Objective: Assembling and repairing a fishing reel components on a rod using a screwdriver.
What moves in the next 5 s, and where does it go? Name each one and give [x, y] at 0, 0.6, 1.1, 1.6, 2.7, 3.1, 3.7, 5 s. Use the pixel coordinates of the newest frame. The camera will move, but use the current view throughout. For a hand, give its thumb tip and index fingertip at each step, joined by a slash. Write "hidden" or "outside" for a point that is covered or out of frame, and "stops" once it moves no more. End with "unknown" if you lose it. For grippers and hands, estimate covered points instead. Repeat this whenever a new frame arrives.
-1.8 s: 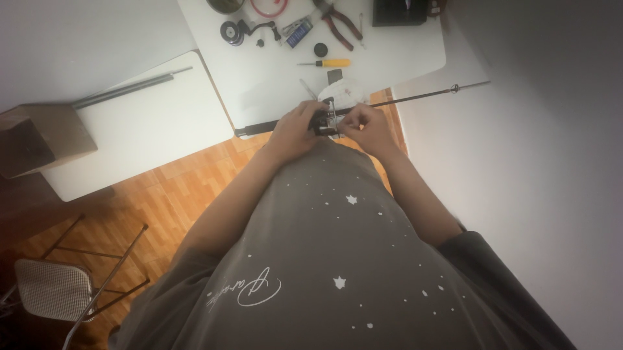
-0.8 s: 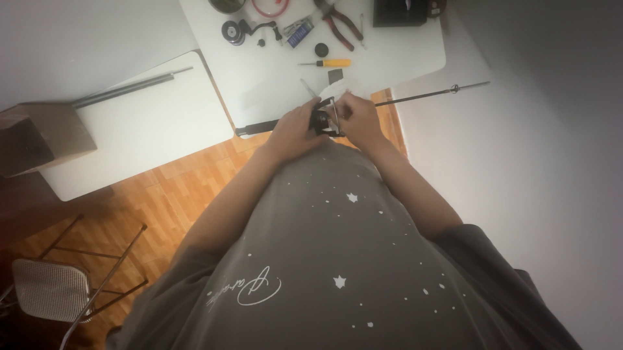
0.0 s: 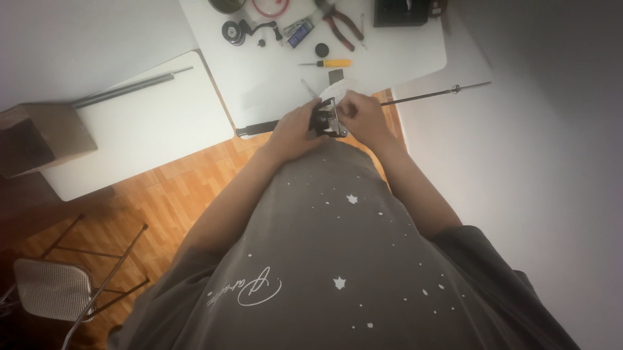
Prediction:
thin white cotton swab: [337, 108] [336, 106] [341, 105] [345, 103] [345, 105] [345, 106] [352, 127] [341, 120]
right hand: [338, 111]/[351, 111] [338, 109]/[349, 108] [343, 105]/[355, 105] [347, 104]/[360, 105] [347, 105]/[359, 109] [348, 106]/[358, 109] [357, 129]/[362, 125] [346, 120]/[345, 119]

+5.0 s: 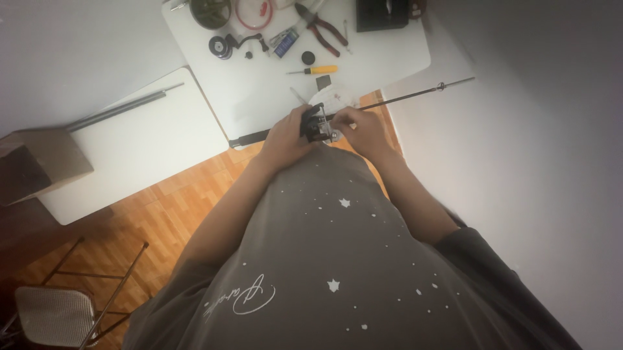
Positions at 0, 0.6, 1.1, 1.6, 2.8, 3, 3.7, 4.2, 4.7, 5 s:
right hand: [335, 123]/[334, 122] [334, 125]/[331, 122] [335, 123]/[333, 122] [335, 126]/[334, 122] [336, 124]/[337, 123] [337, 122]/[336, 121] [334, 123]/[334, 124] [335, 112]/[342, 112] [341, 123]/[345, 118] [341, 128]/[348, 125]

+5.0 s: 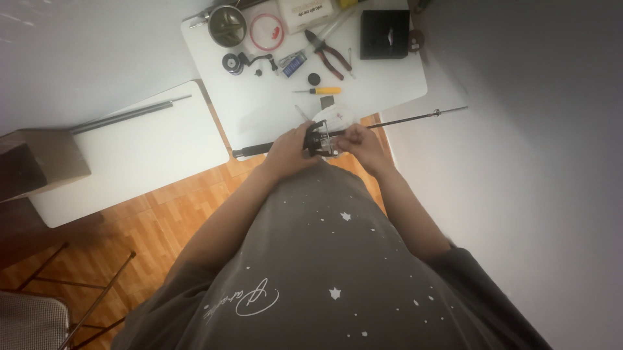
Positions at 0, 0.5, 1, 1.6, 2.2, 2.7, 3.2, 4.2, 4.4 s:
thin white cotton swab: [332, 142] [332, 139] [332, 136] [333, 135] [329, 127] [331, 131] [330, 135] [333, 143] [333, 142]
right hand: [341, 143]/[347, 141] [341, 140]/[342, 142] [339, 133]/[346, 138] [342, 133]/[347, 139] [335, 125]/[338, 129] [337, 128]/[346, 128] [338, 132]/[344, 133] [341, 142]/[349, 139] [341, 141]/[352, 139]

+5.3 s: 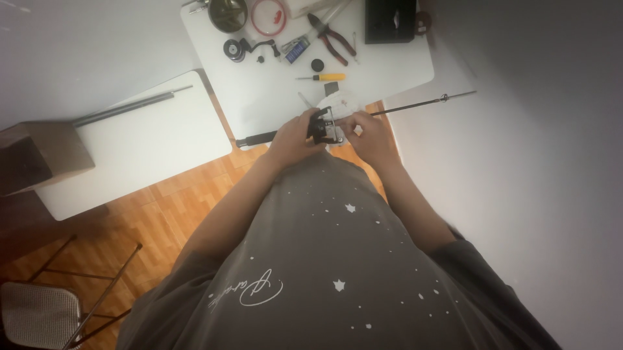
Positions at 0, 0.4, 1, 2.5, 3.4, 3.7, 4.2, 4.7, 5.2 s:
right hand: [344, 125]/[349, 130] [345, 127]/[348, 131] [342, 124]/[343, 126] [343, 115]/[347, 121] [344, 119]/[347, 125] [341, 117]/[343, 121] [339, 116]/[344, 122] [340, 119]/[345, 118] [341, 126]/[348, 124]

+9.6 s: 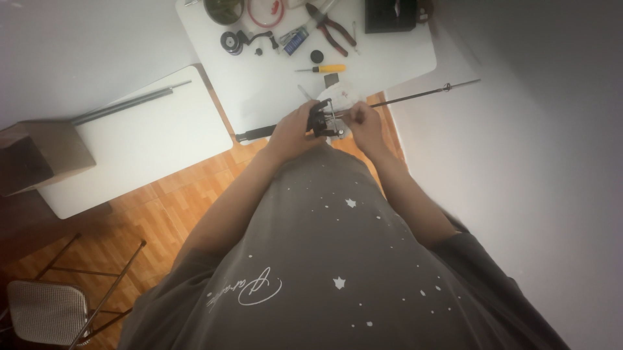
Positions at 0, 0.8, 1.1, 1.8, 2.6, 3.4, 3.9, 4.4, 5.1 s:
right hand: [344, 117]/[353, 119] [342, 110]/[348, 113] [346, 114]/[349, 114] [345, 105]/[350, 105] [352, 101]/[355, 97] [337, 115]/[343, 105] [337, 118]/[346, 107] [339, 118]/[345, 113] [342, 128]/[346, 127]

